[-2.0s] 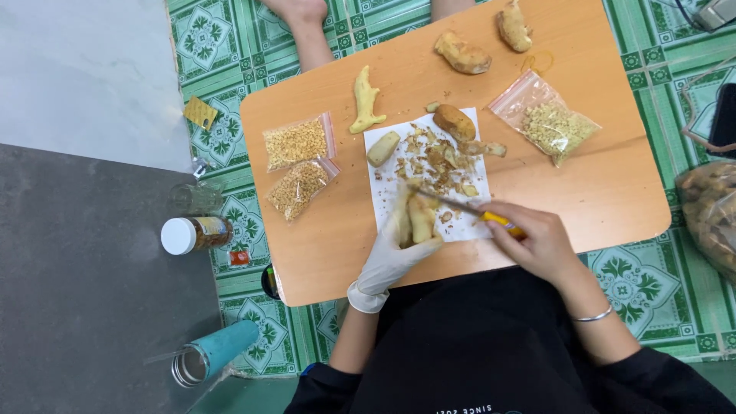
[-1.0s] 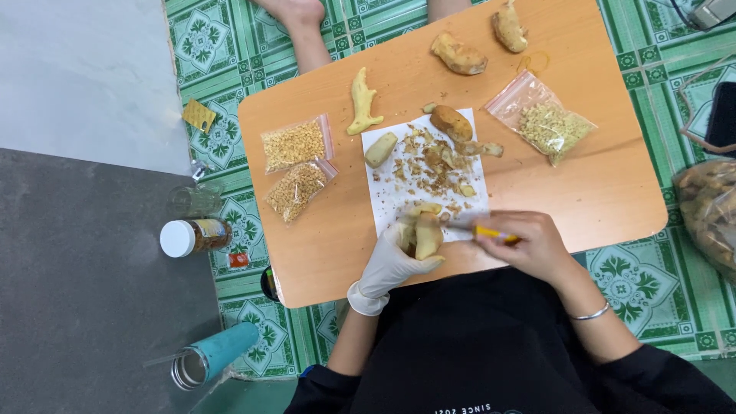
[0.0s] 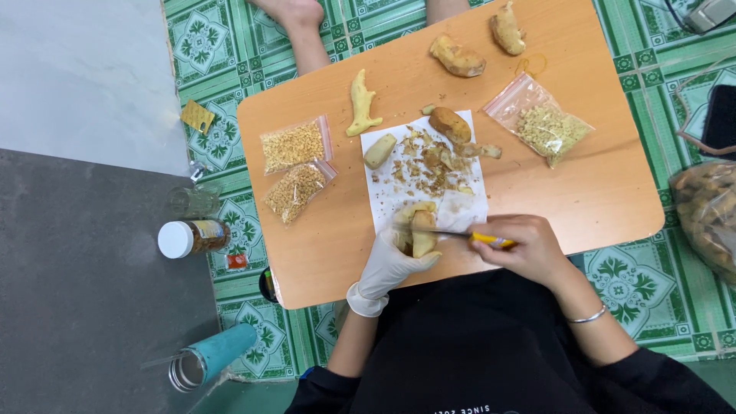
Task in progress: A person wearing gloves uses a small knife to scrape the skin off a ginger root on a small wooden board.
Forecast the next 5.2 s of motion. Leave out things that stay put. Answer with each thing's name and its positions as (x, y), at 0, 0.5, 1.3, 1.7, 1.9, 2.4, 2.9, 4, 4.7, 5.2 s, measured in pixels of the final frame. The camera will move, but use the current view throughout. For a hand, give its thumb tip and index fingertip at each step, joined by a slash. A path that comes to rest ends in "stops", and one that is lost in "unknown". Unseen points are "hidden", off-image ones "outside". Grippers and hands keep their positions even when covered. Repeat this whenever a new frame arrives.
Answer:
small knife with yellow handle: (460, 235) (458, 238) (480, 222) (479, 227) (486, 209) (482, 226) (489, 212) (520, 189) (547, 230) (480, 228)
partly peeled knobby ginger root: (422, 231) (417, 227) (414, 219) (415, 217) (414, 218) (415, 218) (416, 219) (422, 224) (428, 225) (418, 221)
left hand: (437, 259)/(424, 213) (438, 257)/(414, 201) (425, 233)/(410, 185) (420, 230)/(408, 185) (427, 232)/(412, 186) (428, 232)/(414, 187) (424, 234)/(412, 185) (431, 240)/(423, 197) (435, 244)/(431, 202) (430, 238)/(420, 194)
right hand: (478, 242)/(473, 228) (479, 242)/(474, 228) (496, 227)/(501, 218) (495, 230)/(499, 224) (500, 219)/(503, 213) (501, 228)/(504, 221) (505, 222)/(510, 215) (530, 208)/(539, 198) (570, 245)/(578, 243) (493, 232)/(497, 223)

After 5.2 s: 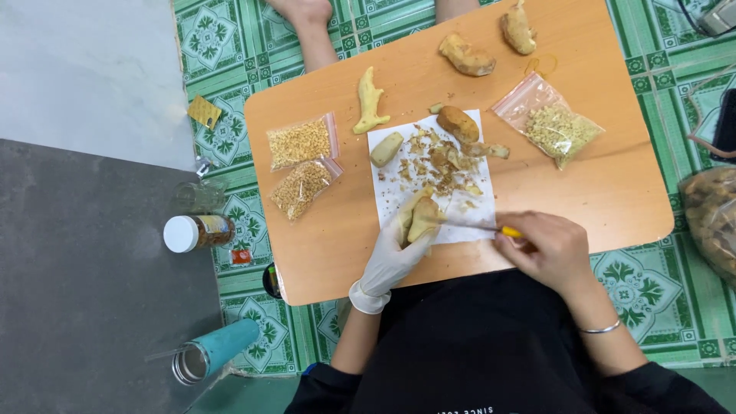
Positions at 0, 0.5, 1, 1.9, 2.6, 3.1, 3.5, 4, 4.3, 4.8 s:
small knife with yellow handle: (485, 227) (485, 228) (494, 210) (483, 225) (481, 233) (478, 232) (479, 234) (483, 217) (485, 217) (480, 222)
left hand: (435, 236)/(425, 191) (436, 238)/(425, 190) (437, 239)/(430, 195) (434, 237)/(432, 202) (439, 243)/(433, 205) (442, 241)/(437, 201) (439, 241)/(436, 202) (439, 243)/(435, 208) (434, 236)/(430, 193) (426, 232)/(417, 185)
right hand: (498, 231)/(503, 222) (500, 229)/(504, 223) (505, 217)/(508, 211) (498, 229)/(501, 220) (494, 233)/(498, 227) (493, 233)/(496, 228) (493, 236)/(497, 229) (496, 226)/(498, 221) stops

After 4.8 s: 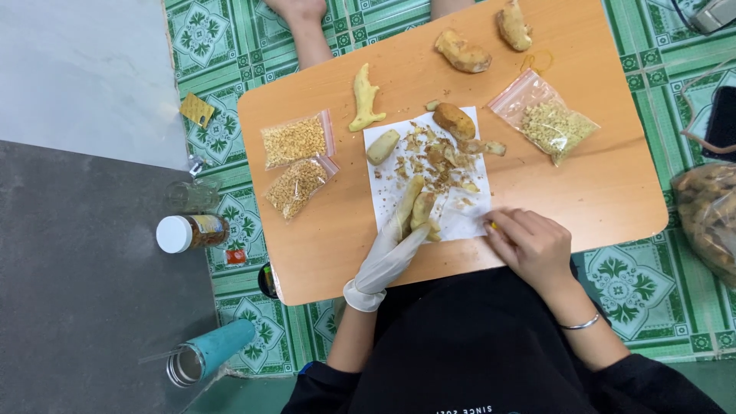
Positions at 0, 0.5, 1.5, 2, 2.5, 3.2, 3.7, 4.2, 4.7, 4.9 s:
small knife with yellow handle: (476, 220) (476, 216) (477, 221) (489, 204) (477, 218) (470, 223) (471, 220) (479, 214) (482, 201) (472, 221)
left hand: (423, 230)/(413, 183) (424, 231)/(413, 183) (428, 232)/(421, 186) (431, 234)/(421, 183) (432, 242)/(417, 181) stops

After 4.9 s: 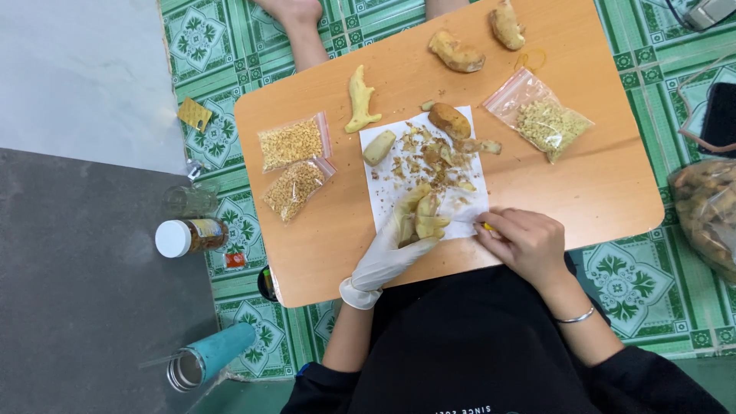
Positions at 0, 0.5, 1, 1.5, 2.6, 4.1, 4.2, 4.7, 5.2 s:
small knife with yellow handle: (469, 223) (476, 223) (480, 208) (472, 216) (470, 231) (453, 234) (457, 228) (475, 235) (476, 234)
partly peeled knobby ginger root: (428, 217) (430, 219) (423, 219) (413, 222) (412, 224) (422, 244) stops
left hand: (434, 242)/(422, 186) (439, 244)/(423, 190) (428, 235)/(416, 185) (424, 234)/(415, 188) (424, 232)/(417, 200) (447, 250)/(442, 240) (448, 254)/(441, 238) (444, 254)/(441, 225) (444, 249)/(441, 225)
right hand: (479, 223)/(484, 217) (486, 222)/(488, 217) (490, 214)/(493, 206) (482, 219)/(485, 215) (477, 227)/(478, 213) (456, 241)/(475, 227) (462, 237)/(481, 225) (487, 217)/(503, 237) (490, 214)/(499, 228)

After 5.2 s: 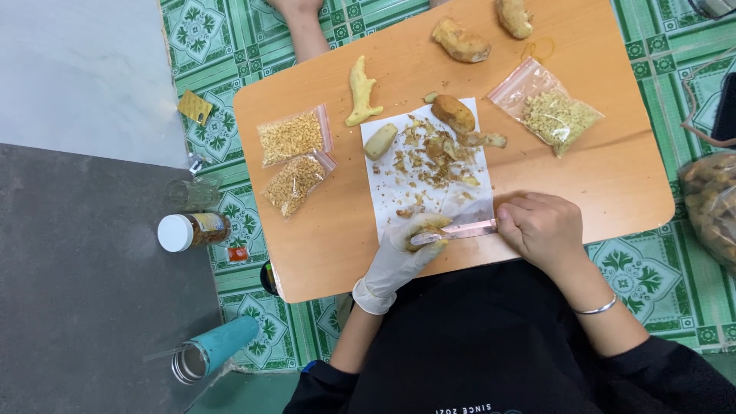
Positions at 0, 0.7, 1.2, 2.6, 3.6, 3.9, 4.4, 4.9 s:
small knife with yellow handle: (481, 228) (443, 231) (467, 209) (475, 179) (489, 171) (465, 209) (467, 211) (465, 218)
partly peeled knobby ginger root: (427, 236) (427, 238) (425, 236) (427, 237) (422, 220) (419, 212) (416, 214) (414, 215)
left hand: (448, 243)/(445, 219) (451, 244)/(448, 220) (449, 246)/(446, 223) (449, 245)/(441, 204) (434, 231)/(427, 196) (432, 222)/(424, 183) (412, 211)/(412, 184) (406, 203)/(419, 186)
right hand: (496, 207)/(504, 221) (462, 207)/(470, 220) (483, 193)/(496, 216) (489, 185)/(500, 183) (506, 197)/(508, 177) (482, 220)/(477, 206) (481, 221)/(478, 205) (477, 225)/(475, 212)

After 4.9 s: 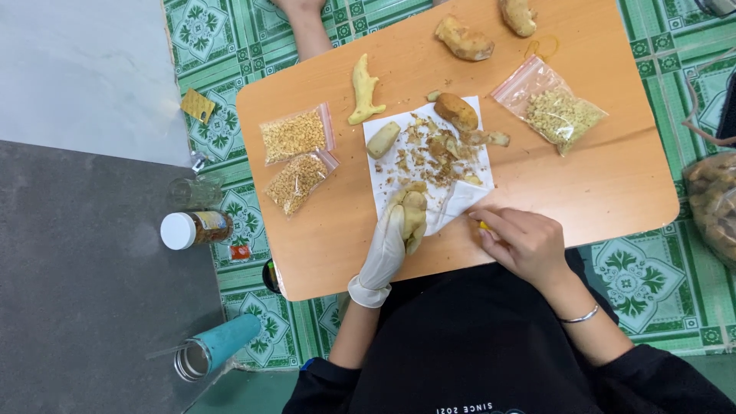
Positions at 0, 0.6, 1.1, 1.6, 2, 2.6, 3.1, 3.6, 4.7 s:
partly peeled knobby ginger root: (414, 215) (419, 216) (419, 215) (419, 214) (414, 217) (408, 217) (404, 215) (395, 210) (395, 208)
left hand: (406, 203)/(419, 186) (407, 208)/(424, 188) (407, 210)/(427, 186) (405, 205)/(423, 176) (399, 204)/(421, 186) (392, 195)/(416, 192) (388, 196)/(407, 182) (378, 198)/(394, 181) (382, 196)/(395, 178)

